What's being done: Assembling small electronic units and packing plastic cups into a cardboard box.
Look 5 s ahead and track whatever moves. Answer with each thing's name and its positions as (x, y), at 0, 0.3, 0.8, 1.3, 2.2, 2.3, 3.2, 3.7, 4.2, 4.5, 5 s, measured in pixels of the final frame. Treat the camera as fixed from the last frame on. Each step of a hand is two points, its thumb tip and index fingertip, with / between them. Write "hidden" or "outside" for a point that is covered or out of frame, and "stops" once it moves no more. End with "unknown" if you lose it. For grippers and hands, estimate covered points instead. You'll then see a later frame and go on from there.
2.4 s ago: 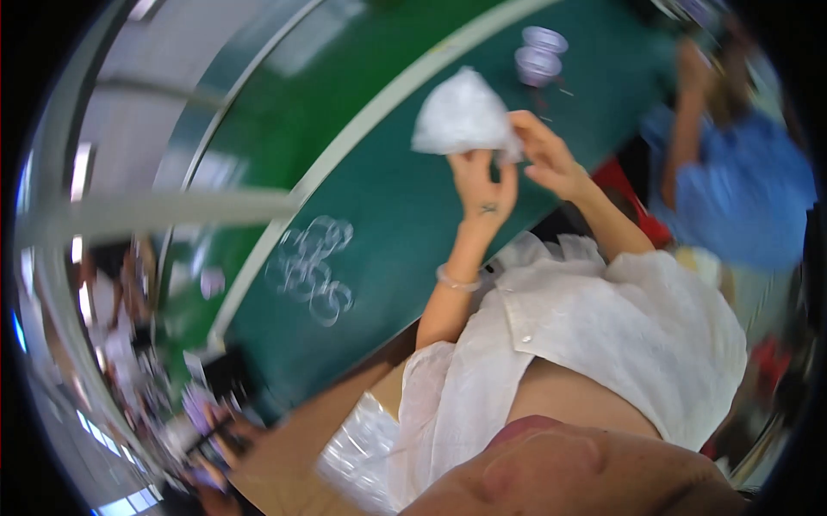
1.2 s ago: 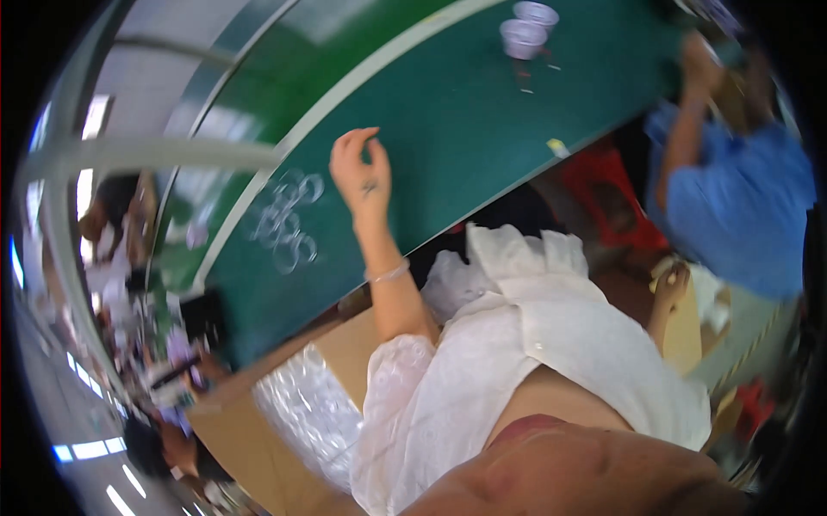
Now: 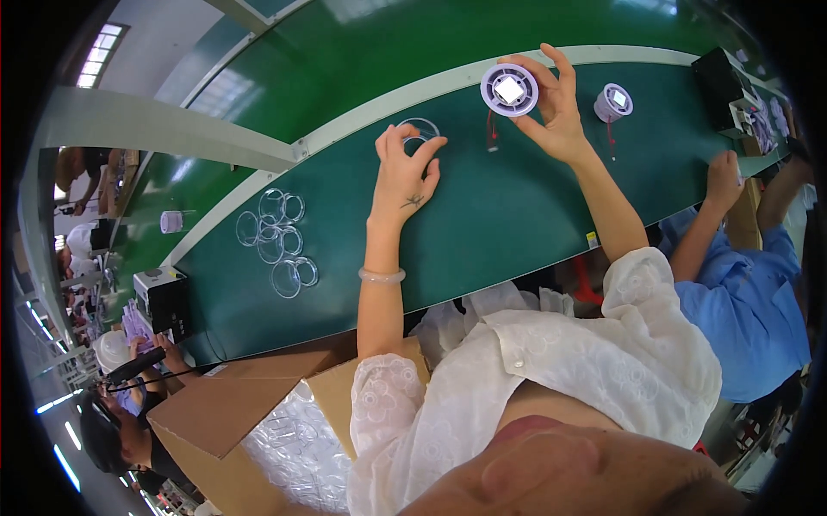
purple fan unit with red wires: (509, 89) (509, 117) (505, 136) (505, 114) (499, 142) (497, 144) (475, 160) (480, 165) (496, 182) (488, 183) (480, 161)
clear plastic cup: (417, 138) (415, 135) (413, 141) (407, 143) (435, 140) (431, 139) (460, 163) (477, 166) (494, 183) (487, 184) (477, 162)
left hand: (428, 164)/(441, 139) (436, 151)/(423, 117) (421, 160)/(382, 120) (391, 144)/(381, 132) (452, 162)/(437, 135) (446, 160)/(430, 135) (441, 148)/(442, 158) (492, 197)/(470, 147) (514, 211)/(485, 167) (508, 207)/(490, 165) (502, 192)/(456, 139)
right hand: (512, 117)/(541, 48) (507, 139)/(538, 73) (516, 137)/(494, 102) (522, 103)/(486, 131) (505, 157)/(495, 125) (503, 161)/(489, 132) (477, 181)/(469, 138) (503, 175)/(482, 134) (522, 152)/(475, 141) (514, 201)/(468, 152) (522, 163)/(468, 125)

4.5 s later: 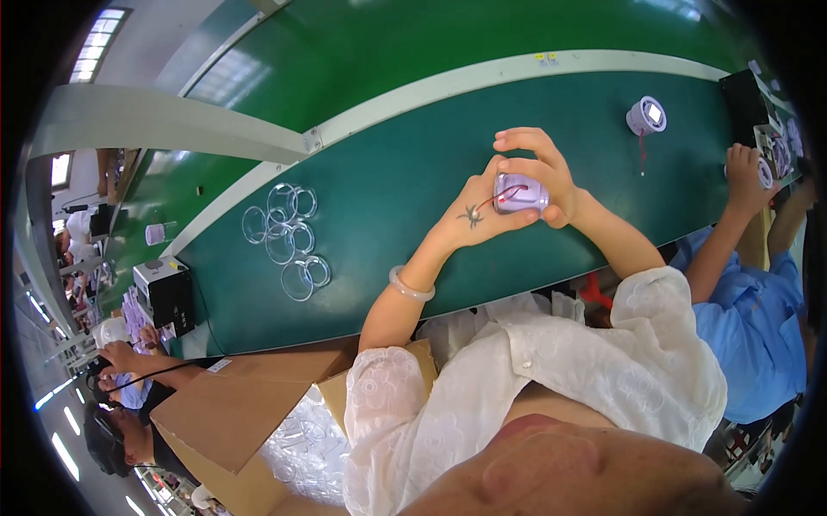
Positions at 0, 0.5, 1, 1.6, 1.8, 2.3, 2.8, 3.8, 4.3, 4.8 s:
purple fan unit with red wires: (522, 192) (516, 168) (513, 168) (515, 164) (515, 168) (508, 179) (512, 174) (530, 180) (535, 188) (532, 195)
clear plastic cup: (519, 192) (511, 168) (509, 168) (512, 165) (511, 168) (504, 179) (508, 174) (527, 180) (532, 188) (528, 195)
left hand: (537, 217)/(521, 169) (532, 201)/(489, 139) (531, 201)/(488, 139) (521, 195)/(485, 130) (503, 197)/(482, 136) (491, 188)/(487, 145) (517, 205)/(492, 137) (543, 213)/(511, 143) (539, 223)/(514, 157) (540, 226)/(518, 167)
right hand: (551, 217)/(504, 158) (563, 179)/(504, 127) (551, 195)/(512, 128) (511, 180)/(520, 144) (512, 179)/(519, 156) (506, 186)/(509, 181) (507, 184)/(518, 171) (550, 119)/(514, 143) (571, 131)/(521, 128) (580, 197)/(516, 143)

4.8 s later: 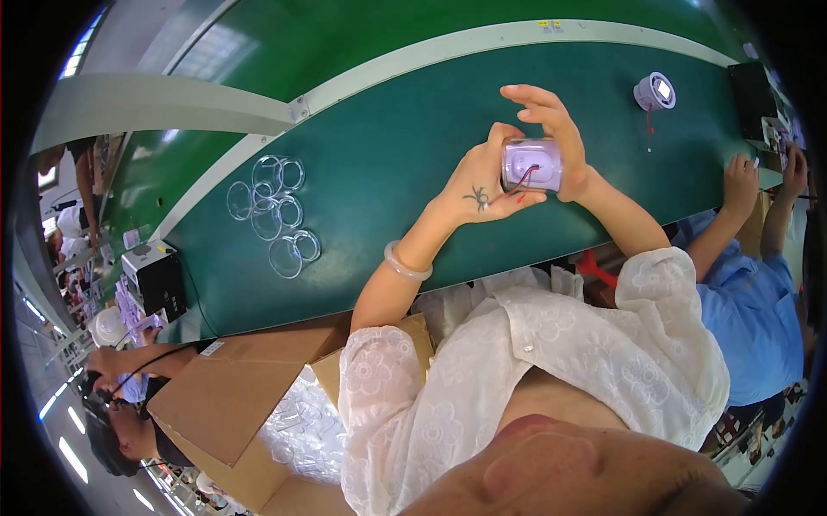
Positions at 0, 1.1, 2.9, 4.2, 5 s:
purple fan unit with red wires: (534, 165) (523, 19) (492, 58) (479, 90) (485, 74)
clear plastic cup: (530, 165) (519, 18) (487, 54) (476, 86) (480, 70)
clear plastic cup: (278, 175) (276, 170) (388, 102) stops
left hand: (541, 198)/(519, 135) (314, 147)/(301, 111) (466, 128)/(474, 116) (486, 104)/(443, 50) (507, 115)/(457, 53)
right hand: (587, 170)/(518, 109) (529, 26)/(539, 6) (531, 35)/(458, 66) (529, 57)/(454, 83) (531, 43)/(461, 56)

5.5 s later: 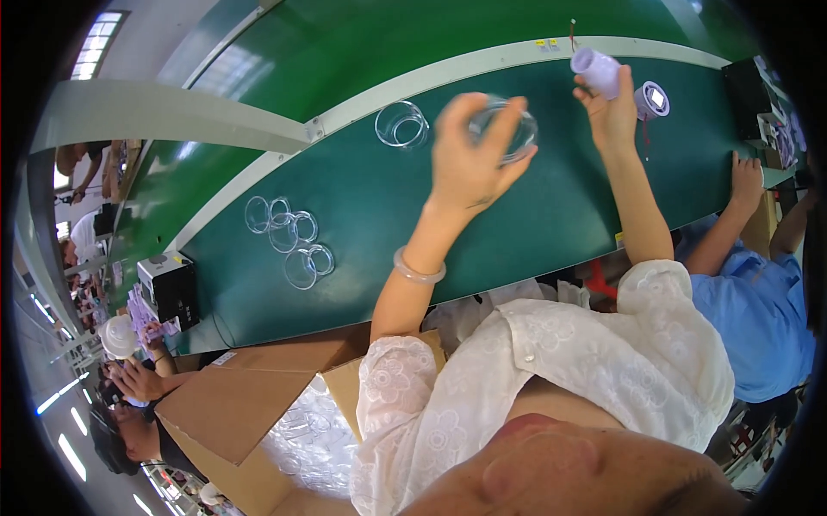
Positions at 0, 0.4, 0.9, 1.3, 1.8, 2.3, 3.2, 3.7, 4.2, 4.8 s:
purple fan unit with red wires: (596, 71) (592, 82) (589, 116) (588, 123) (596, 88) (594, 106) (561, 115) (549, 124) (544, 148) (547, 152)
clear plastic cup: (501, 132) (463, 115) (460, 130) (480, 145) (482, 143) (482, 133) (480, 128) (490, 132) (502, 142) (502, 142)
left hand: (526, 154)/(510, 109) (486, 135)/(428, 90) (517, 187)/(402, 111) (522, 167)/(463, 115) (509, 156)/(495, 124) (456, 156)/(452, 102) (500, 155)/(453, 95) (509, 144)/(476, 121) (507, 165)/(514, 135) (518, 166)/(513, 133)
right hand: (619, 68)/(590, 60) (622, 70)/(583, 58) (608, 91)/(557, 90) (616, 103)/(570, 98) (615, 80)/(578, 65) (604, 83)/(564, 85) (584, 107)/(547, 78) (552, 122)/(539, 105) (547, 160)/(533, 136) (549, 163)/(535, 143)

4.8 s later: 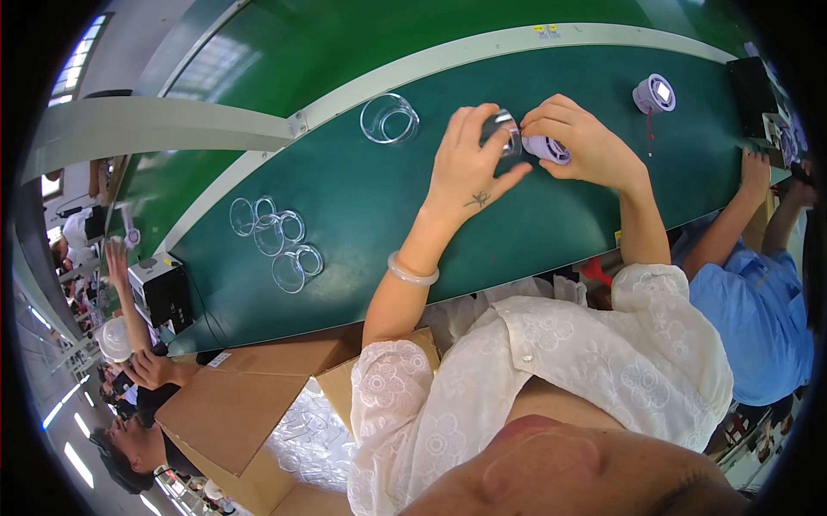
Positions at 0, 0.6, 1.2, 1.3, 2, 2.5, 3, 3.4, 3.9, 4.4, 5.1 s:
purple fan unit with red wires: (547, 146) (499, 130) (504, 142) (503, 138) (542, 174) (497, 138) (543, 90) (562, 100) (552, 95) (510, 52) (482, 1)
clear plastic cup: (499, 134) (491, 131) (497, 143) (495, 140) (538, 174) (491, 138) (539, 86) (562, 96) (550, 91) (506, 52) (482, 6)
clear plastic cup: (389, 120) (389, 120) (389, 120) (389, 120) (389, 120) (389, 120) (388, 120) (391, 119) (391, 120) (385, 118) (405, 109)
left hand: (515, 159)/(510, 124) (475, 125)/(480, 130) (479, 144)/(482, 140) (448, 136)/(445, 107) (548, 203)/(516, 138) (528, 162)/(491, 115) (383, 111)/(371, 99) (385, 104)/(372, 96) (386, 103)/(376, 96) (420, 112)/(370, 91) (406, 110)/(369, 81)
right hand: (548, 157)/(534, 136) (521, 153)/(506, 113) (526, 169)/(503, 114) (534, 165)/(509, 105) (599, 129)/(520, 125) (539, 173)/(525, 118) (584, 83)/(513, 94) (571, 93)/(516, 118) (584, 91)/(521, 94) (517, 63)/(524, 28) (652, 103)/(635, 58)

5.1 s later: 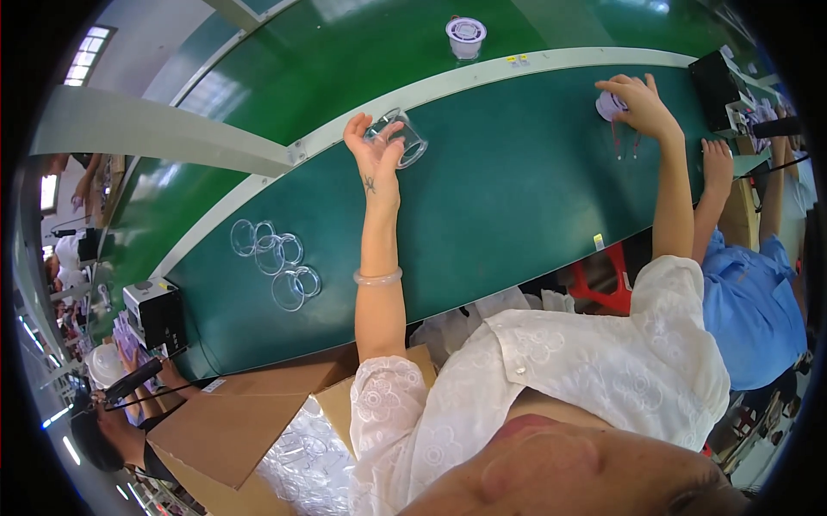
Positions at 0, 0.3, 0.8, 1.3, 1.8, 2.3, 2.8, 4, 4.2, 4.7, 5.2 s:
purple fan unit with red wires: (611, 104) (517, 106) (520, 135) (525, 145) (514, 114) (522, 109) (514, 133) (502, 140) (495, 160) (515, 174) (514, 183)
clear plastic cup: (397, 138) (397, 133) (406, 143) (403, 144) (399, 144) (410, 137) (448, 136) (493, 145) (493, 160) (513, 175) (513, 184)
left hand: (398, 139)/(363, 114) (376, 137)/(381, 123) (375, 143)/(389, 119) (378, 142)/(385, 122) (372, 140)/(380, 122) (426, 141)/(375, 121) (462, 158)/(452, 135) (473, 165)/(449, 124) (513, 189)/(478, 140) (521, 202)/(491, 154) (528, 217)/(497, 166)
right hand: (617, 116)/(598, 76) (526, 131)/(526, 76) (518, 161)/(531, 103) (549, 126)/(516, 111) (535, 105)/(495, 118) (528, 111)/(491, 128) (509, 140)/(508, 122) (513, 131)/(497, 113) (522, 157)/(493, 132) (538, 110)/(496, 142) (576, 181)/(493, 146)

